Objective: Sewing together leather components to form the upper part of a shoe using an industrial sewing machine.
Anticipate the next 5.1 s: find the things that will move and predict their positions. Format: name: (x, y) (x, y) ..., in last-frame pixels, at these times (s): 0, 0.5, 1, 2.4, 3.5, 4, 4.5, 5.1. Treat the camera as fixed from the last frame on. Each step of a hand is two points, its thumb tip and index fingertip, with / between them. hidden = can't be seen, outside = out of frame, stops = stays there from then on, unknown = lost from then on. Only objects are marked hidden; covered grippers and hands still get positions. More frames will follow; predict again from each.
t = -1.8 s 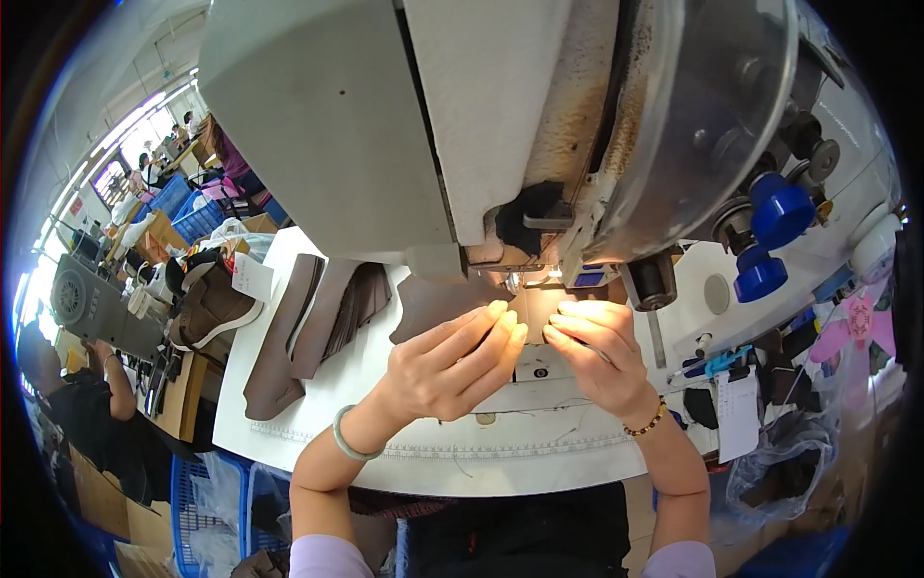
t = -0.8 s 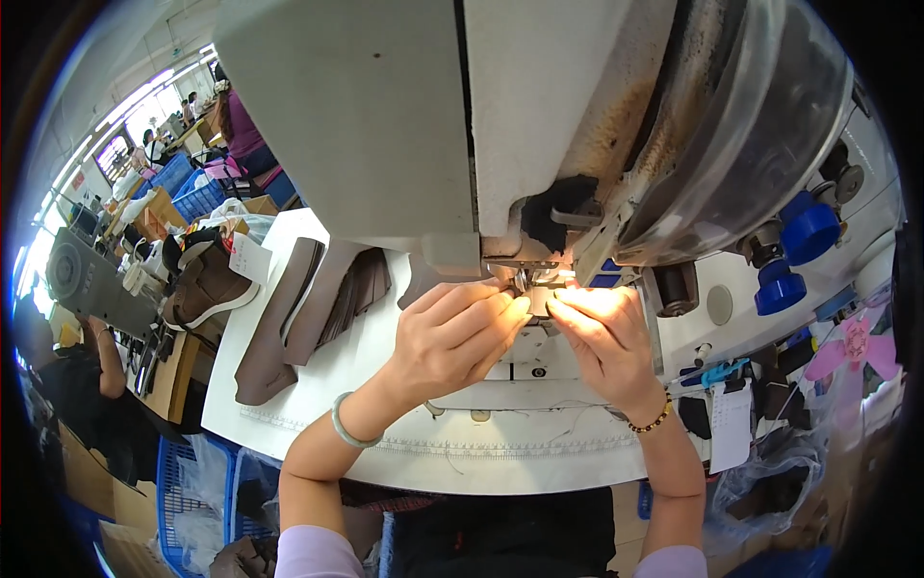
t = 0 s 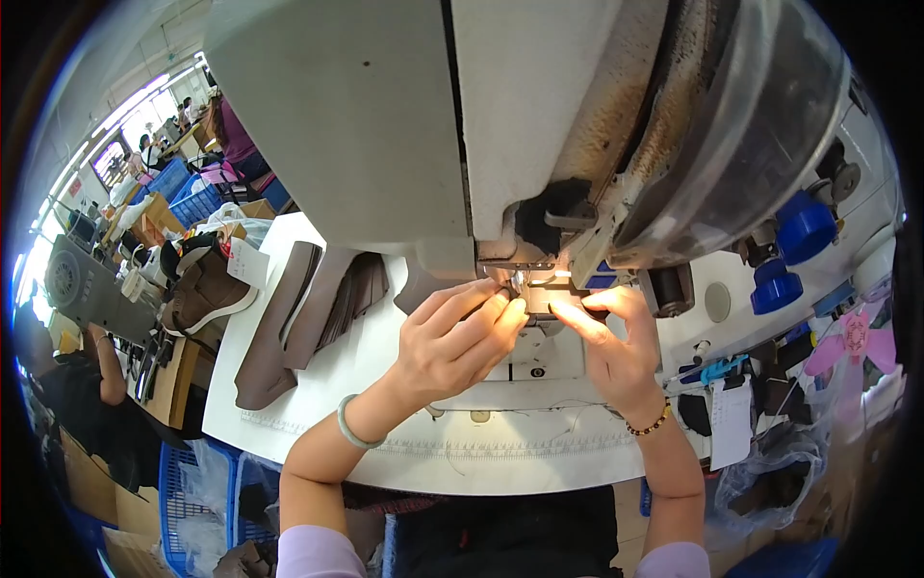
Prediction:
brown leather shoe upper with grey lining: (484, 286) (485, 286) (480, 286) (338, 312) (528, 456) (532, 442) (519, 433) (512, 446)
left hand: (508, 319)/(516, 309) (508, 318)/(517, 307) (499, 311)/(505, 301) (341, 355)/(336, 318) (420, 500)/(441, 476) (418, 469)/(449, 450) (455, 459)/(494, 452) (459, 472)/(496, 462)
right hand: (583, 322)/(560, 308) (585, 323)/(581, 316) (592, 329)/(581, 305) (609, 363)/(611, 347) (658, 474)/(636, 439) (607, 468)/(576, 448) (575, 460)/(543, 453) (567, 466)/(535, 461)

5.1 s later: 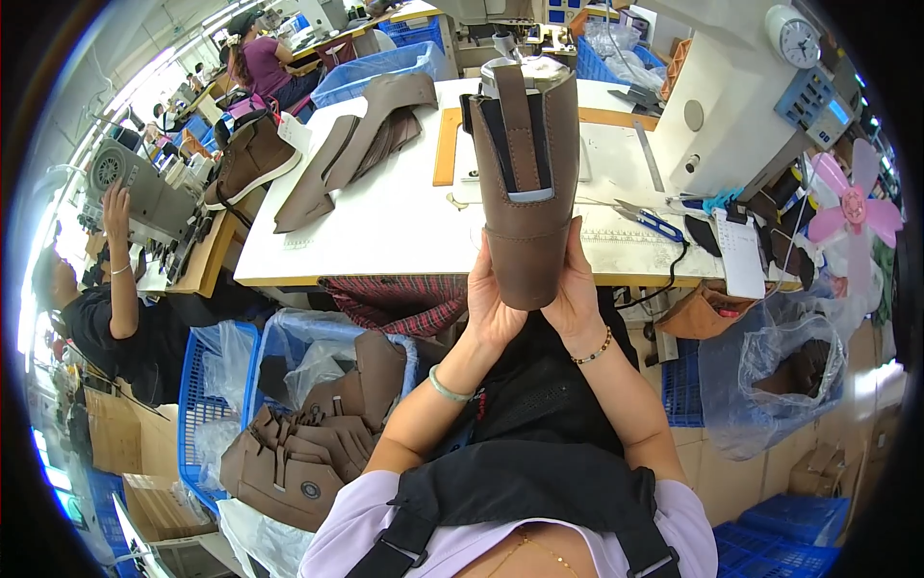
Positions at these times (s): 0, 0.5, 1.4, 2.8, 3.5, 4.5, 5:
brown leather shoe upper with grey lining: (527, 195) (527, 194) (503, 311) (484, 323) (481, 326) (474, 331) (533, 217)
left hand: (480, 237)/(514, 215) (475, 234)/(509, 212) (404, 217)/(401, 225) (387, 232)/(383, 246) (379, 238)/(377, 244) (402, 236)/(406, 232) (438, 240)/(443, 216)
right hand: (580, 223)/(548, 203) (579, 225)/(546, 203) (620, 279)/(608, 283) (635, 291)/(611, 296) (626, 291)/(605, 297) (598, 300)/(583, 305) (605, 240)/(608, 200)

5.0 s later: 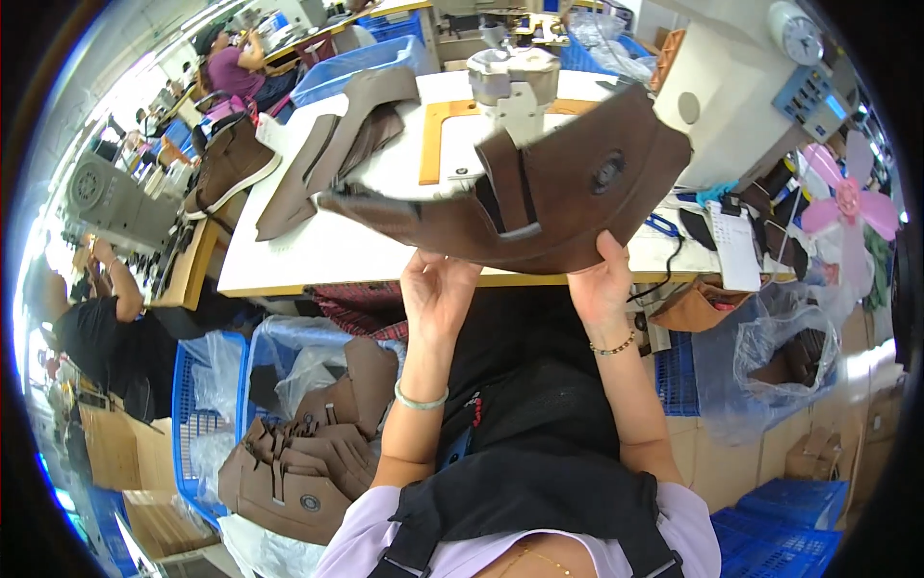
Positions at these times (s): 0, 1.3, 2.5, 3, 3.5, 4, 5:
brown leather shoe upper with grey lining: (527, 217) (530, 179) (553, 157) (224, 338) (275, 490) (240, 454) (240, 454)
brown leather shoe panel with round badge and strap: (355, 387) (355, 387) (355, 387) (355, 387) (355, 387) (337, 381) (468, 208)
left hand: (429, 244)/(433, 218) (438, 239)/(448, 205) (440, 200)/(465, 175) (215, 322)/(231, 309) (224, 478)/(205, 476) (368, 390)/(350, 379) (517, 191)/(513, 171)
right hand: (602, 239)/(604, 197) (611, 224)/(593, 191) (595, 227)/(540, 206) (460, 287)/(442, 269) (444, 291)/(419, 281) (452, 289)/(429, 279) (592, 231)/(591, 209)

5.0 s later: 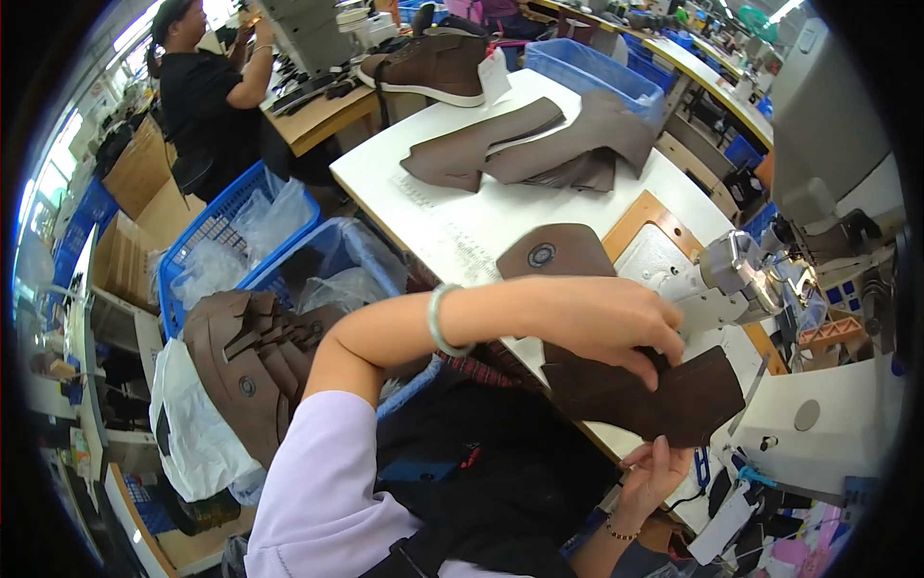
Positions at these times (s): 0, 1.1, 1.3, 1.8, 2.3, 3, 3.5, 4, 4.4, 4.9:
brown leather shoe panel with round badge and strap: (614, 361) (626, 347) (631, 357) (608, 361) (585, 374) (555, 364) (560, 393) (598, 393) (586, 358) (618, 371)
long brown leather strip: (481, 140) (452, 86) (582, 291) (607, 319) (595, 318) (588, 308) (582, 335) (625, 334) (591, 274) (597, 284)
left hand: (658, 385)/(671, 364) (489, 89)/(483, 36) (539, 290)/(590, 244) (614, 357)/(629, 307) (612, 363)/(618, 313) (620, 342)/(593, 313) (624, 383)/(599, 348) (667, 372)/(634, 336) (655, 335)/(629, 294) (648, 378)/(682, 322)
right hand: (664, 434)/(680, 415) (675, 429)/(689, 420) (695, 449)/(714, 439) (676, 434)/(707, 415) (668, 419)/(696, 381) (635, 439)/(666, 394) (587, 456)/(641, 408) (666, 415)/(679, 391) (654, 417)/(658, 379) (696, 392)/(712, 367)

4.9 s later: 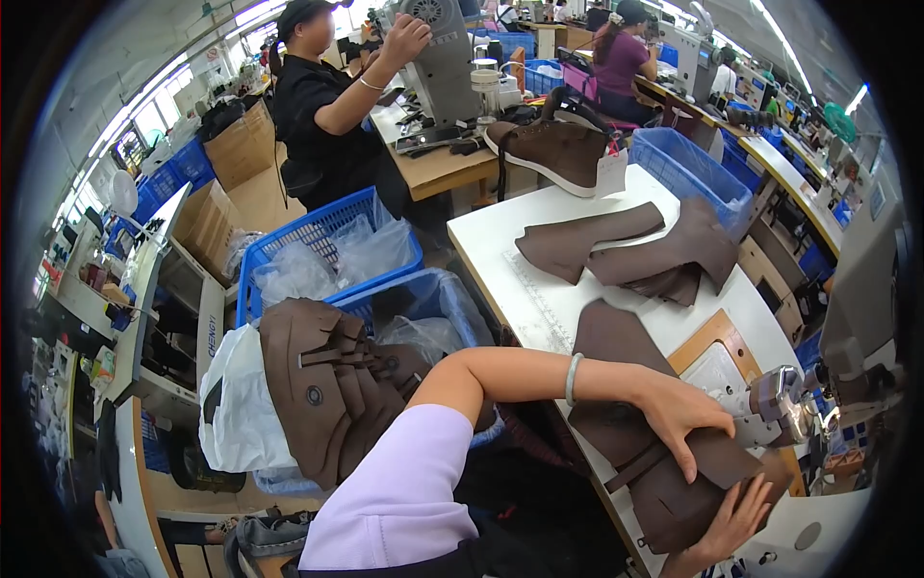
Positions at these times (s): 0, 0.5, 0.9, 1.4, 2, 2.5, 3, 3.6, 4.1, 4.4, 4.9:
brown leather shoe panel with round badge and strap: (657, 470) (711, 459) (719, 452) (708, 455) (701, 454) (703, 457) (703, 445) (712, 448) (712, 447) (710, 454) (709, 444)
long brown leather strip: (661, 393) (693, 371) (690, 369) (681, 364) (693, 380) (715, 374) (701, 355) (706, 358) (719, 362) (725, 365) (726, 359)
left hand: (680, 480)/(723, 435) (714, 435)/(756, 375) (711, 443)/(753, 394) (717, 446)/(762, 393) (681, 439)/(742, 397) (692, 435)/(757, 399) (707, 417)/(764, 401) (708, 412)/(765, 406) (714, 413)/(770, 401) (720, 413)/(774, 397) (728, 407)/(777, 390)
right hand: (717, 499)/(738, 479) (722, 476)/(769, 449) (728, 472)/(780, 444) (732, 472)/(778, 447) (728, 465)/(757, 441) (732, 468)/(761, 440) unknown

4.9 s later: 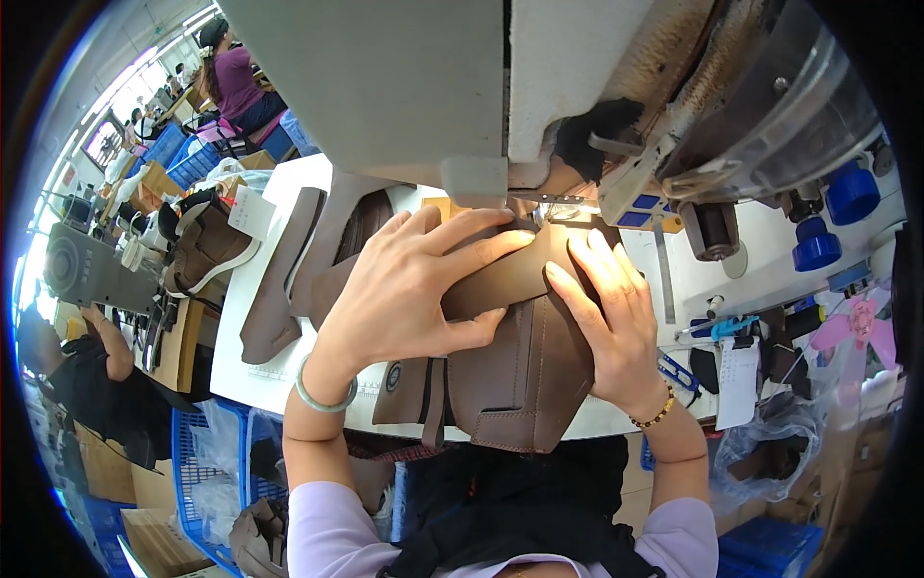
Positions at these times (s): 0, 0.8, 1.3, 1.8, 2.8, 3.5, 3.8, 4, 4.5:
left hand: (476, 311)/(512, 238) (506, 308)/(521, 245) (504, 309)/(520, 247) unknown
right hand: (571, 320)/(553, 268) (570, 320)/(550, 270) (572, 320)/(551, 271) (569, 320)/(551, 271) (572, 318)/(565, 295) (570, 324)/(563, 299) (570, 325)/(562, 298) (571, 328)/(554, 295) (569, 330)/(553, 297)

